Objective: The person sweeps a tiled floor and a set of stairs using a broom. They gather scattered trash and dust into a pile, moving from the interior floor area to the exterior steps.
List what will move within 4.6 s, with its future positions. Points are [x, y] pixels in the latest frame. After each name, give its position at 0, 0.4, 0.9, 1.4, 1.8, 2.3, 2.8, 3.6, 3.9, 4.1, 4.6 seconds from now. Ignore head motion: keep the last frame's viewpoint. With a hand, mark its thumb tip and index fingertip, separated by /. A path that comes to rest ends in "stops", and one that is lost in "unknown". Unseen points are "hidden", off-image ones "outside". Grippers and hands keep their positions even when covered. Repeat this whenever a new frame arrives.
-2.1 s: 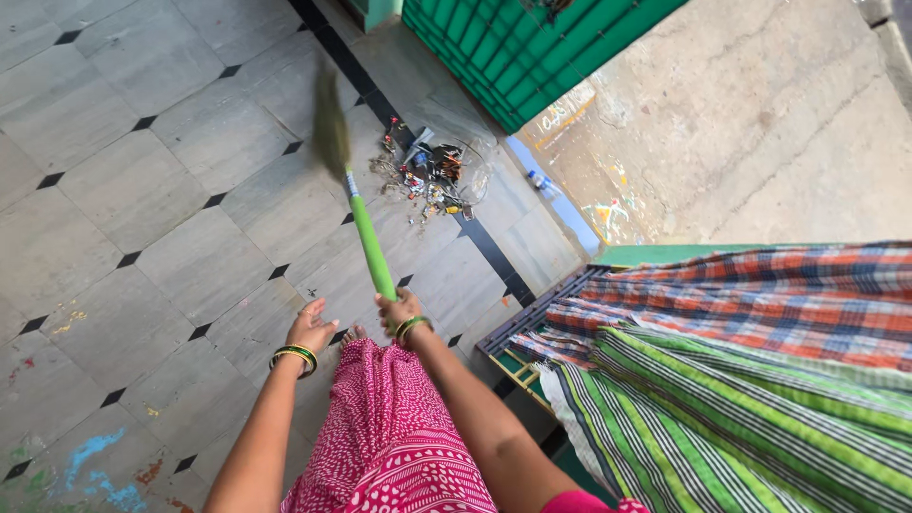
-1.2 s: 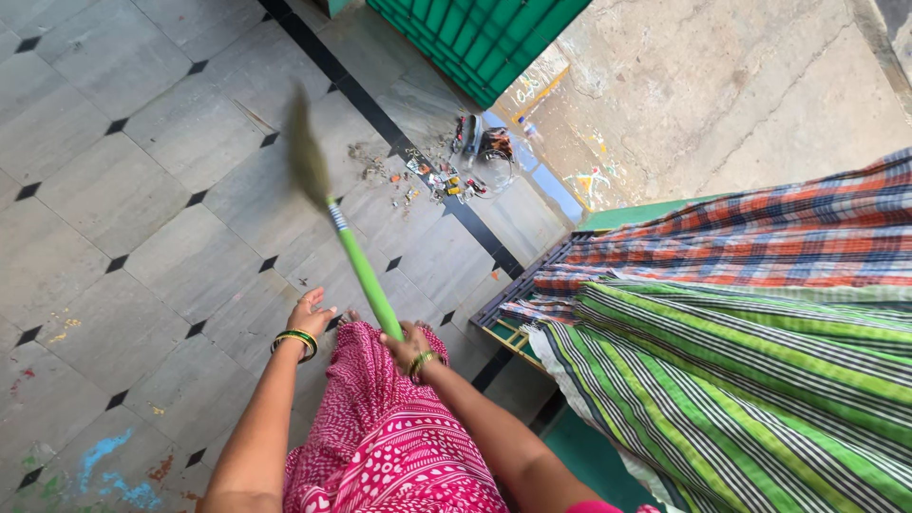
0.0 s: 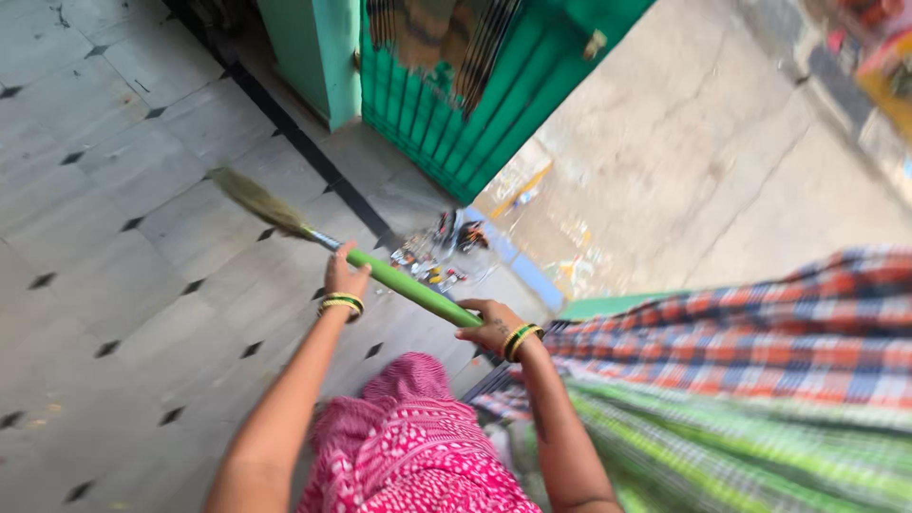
grass broom with green handle: [339, 249] [380, 223] [456, 192] [501, 261] [482, 260] [532, 214] [496, 204] [565, 195] [559, 176] [559, 179] [498, 106]
green metal gate with yellow and purple bars: [484, 78] [484, 78] outside [476, 16] [450, 25] outside [428, 91] [426, 116] [404, 121] [381, 127] [357, 100]
left hand: [370, 267]/[354, 243] [411, 162]/[398, 131] outside [586, 36]/outside [556, 47]/outside [606, 36]/outside [550, 169]/[517, 181] [545, 125]/[519, 145] [505, 89]/[496, 122] [422, 147]/[416, 183] [487, 212]/[470, 232]
right hand: [460, 334]/[459, 303] [508, 258]/[493, 231] [581, 200]/[570, 183] [626, 210]/[601, 211] [625, 204]/[598, 202] [550, 233]/[542, 221] [551, 223]/[540, 215] [663, 152]/[634, 147] [649, 127]/[619, 123] [639, 114]/[610, 109] [588, 96]/[566, 89]

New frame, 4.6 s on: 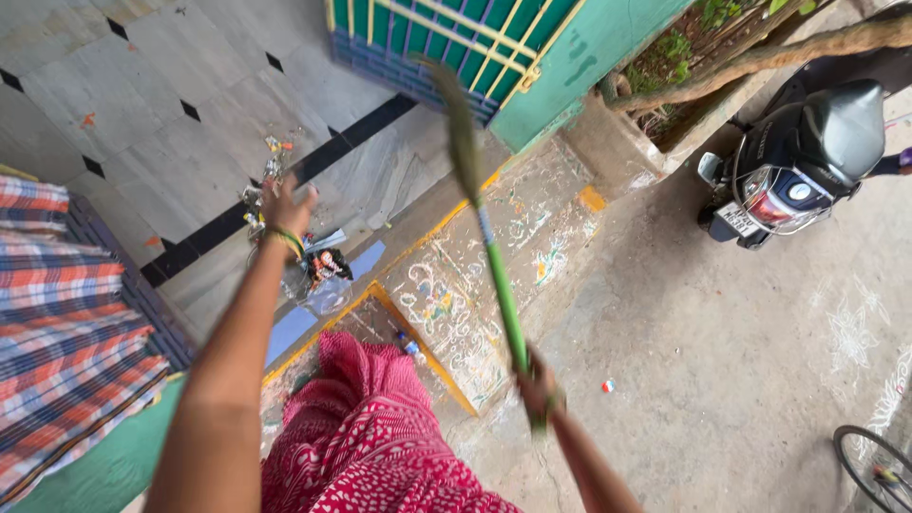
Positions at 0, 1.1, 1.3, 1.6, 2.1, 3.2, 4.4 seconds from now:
grass broom with green handle: [486, 231] [339, 205] [350, 242] [409, 306] [398, 337] [413, 268] [482, 249]
pile of wrappers and scraps: [306, 249] [306, 249] [297, 252] [288, 275] [296, 261] stops
left hand: [318, 186]/[292, 166] [295, 333]/[288, 327] [292, 350]/[290, 343] [287, 378]/[283, 372] [321, 374]/[314, 370] [318, 365]/[321, 358] [326, 352]/[333, 345]
right hand: [514, 371]/[524, 339] [418, 281]/[411, 253] [449, 314]/[438, 284] [496, 411]/[499, 379] [457, 448]/[464, 415] [494, 372]/[498, 340] [450, 332]/[453, 330]

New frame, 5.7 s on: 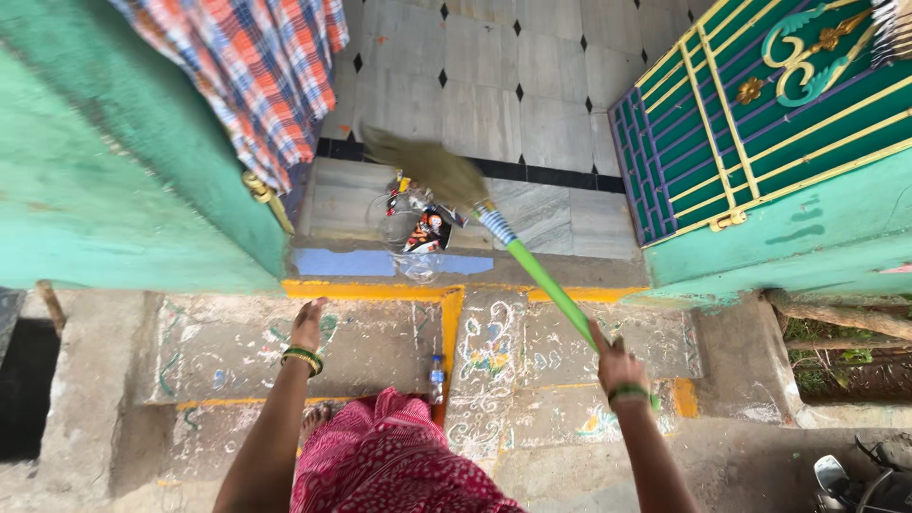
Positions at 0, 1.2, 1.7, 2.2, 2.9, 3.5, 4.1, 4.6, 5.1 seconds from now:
grass broom with green handle: [497, 227] [428, 325] [465, 368] [532, 385] [534, 346] [491, 284] [549, 353] [490, 280] [506, 369]
pile of wrappers and scraps: [423, 217] [460, 229] [461, 222] [492, 210] [500, 217] [534, 239] [546, 271] [591, 336] [591, 336]
left hand: [322, 291]/[328, 293] [293, 297]/[310, 298] [346, 295]/[360, 297] [393, 293]/[404, 295] [405, 282]/[414, 287] [401, 285]/[413, 291] [405, 292]/[417, 302] [382, 303]/[397, 306] [380, 372]/[393, 364]
right hand: [609, 357]/[592, 321] [425, 497]/[445, 510] outside outside [502, 488]/[496, 500] [466, 407]/[463, 420] [461, 478]/[457, 487] [437, 381]/[433, 389] [428, 440]/[429, 448]

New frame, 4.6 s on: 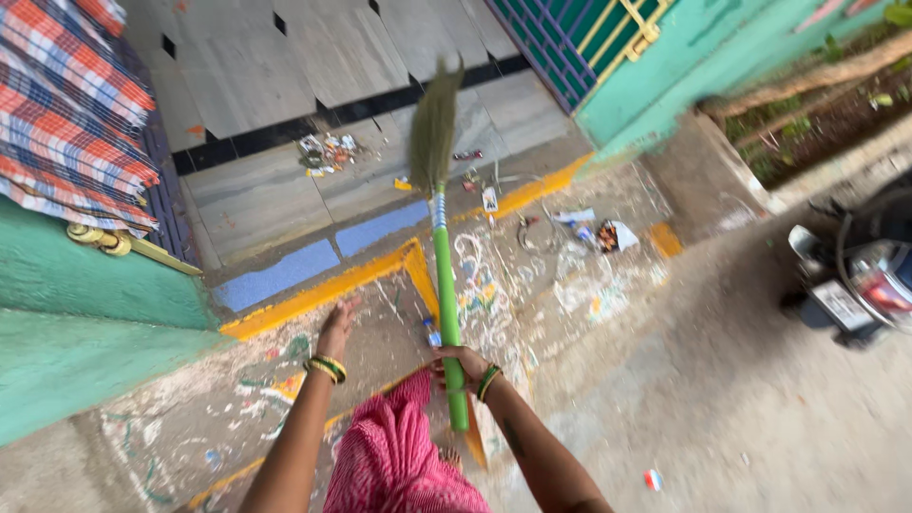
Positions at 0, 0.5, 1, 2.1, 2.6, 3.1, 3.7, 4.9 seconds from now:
grass broom with green handle: [439, 221] [498, 299] [442, 323] [392, 320] [405, 316] [431, 312] [471, 293] [531, 295]
left hand: [340, 300]/[359, 294] [376, 368]/[387, 353] [379, 378]/[392, 358] [322, 397]/[342, 378] [333, 405]/[352, 384] [363, 398]/[378, 378] [376, 392]/[390, 373] [402, 377]/[415, 363]
right hand: [437, 346]/[438, 356] [457, 406]/[462, 412] [456, 456]/[459, 448] [414, 471]/[427, 436] [460, 447]/[464, 424] [492, 438]/[493, 414] [511, 429]/[512, 404] [514, 430]/[517, 419]

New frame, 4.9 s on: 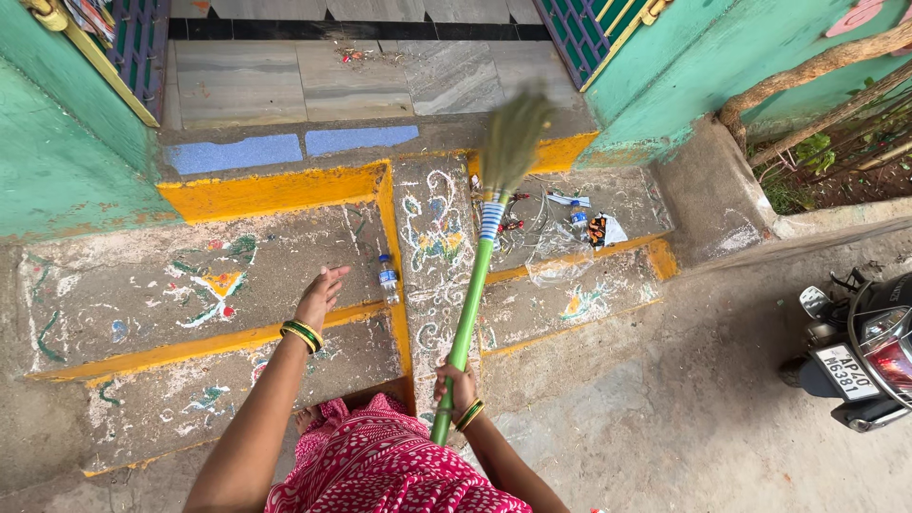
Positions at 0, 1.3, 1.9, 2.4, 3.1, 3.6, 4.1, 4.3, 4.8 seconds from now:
grass broom with green handle: [489, 228] [424, 182] [476, 268] [396, 247] [307, 148] [246, 98] [339, 92] [327, 126] [402, 162]
left hand: [323, 267]/[347, 269] [314, 272]/[339, 273] [302, 273]/[327, 273] [292, 267]/[321, 269] [228, 292]/[262, 285] [222, 288]/[255, 281] [223, 292]/[258, 287] [234, 289]/[268, 285] [273, 258]/[302, 253]
right hand: [436, 369]/[443, 360] [417, 314]/[426, 306] [466, 426]/[479, 407] [434, 421]/[438, 407] [354, 258]/[357, 262] [309, 219]/[318, 207] [366, 177]/[368, 190] [368, 255]/[382, 249] [490, 256]/[493, 227]

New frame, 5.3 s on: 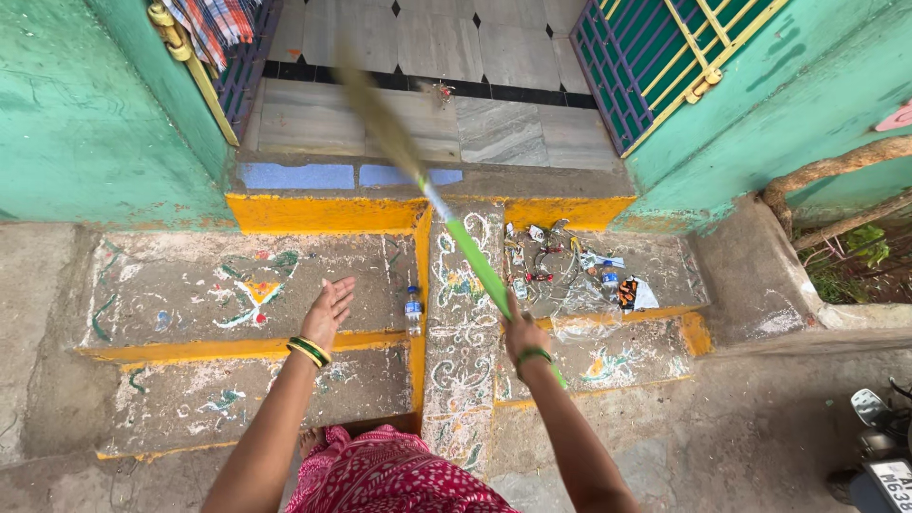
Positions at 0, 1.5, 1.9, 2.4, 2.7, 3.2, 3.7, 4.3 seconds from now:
grass broom with green handle: [439, 204] [554, 204] [512, 135] [510, 178] [461, 162] [433, 173] [422, 214] [394, 240]
left hand: [323, 281]/[351, 279] [312, 280]/[345, 279] [312, 282]/[341, 281] [307, 293]/[338, 289] [312, 304]/[343, 302] [294, 303]/[328, 298] [295, 315]/[328, 309] [240, 335]/[281, 323]
right hand: [506, 319]/[514, 292] [543, 303]/[533, 308] [525, 203]/[536, 196] [536, 283]/[540, 272] [494, 248]/[489, 248] [501, 295]/[499, 282] [445, 315]/[437, 320] [398, 372]/[405, 372]

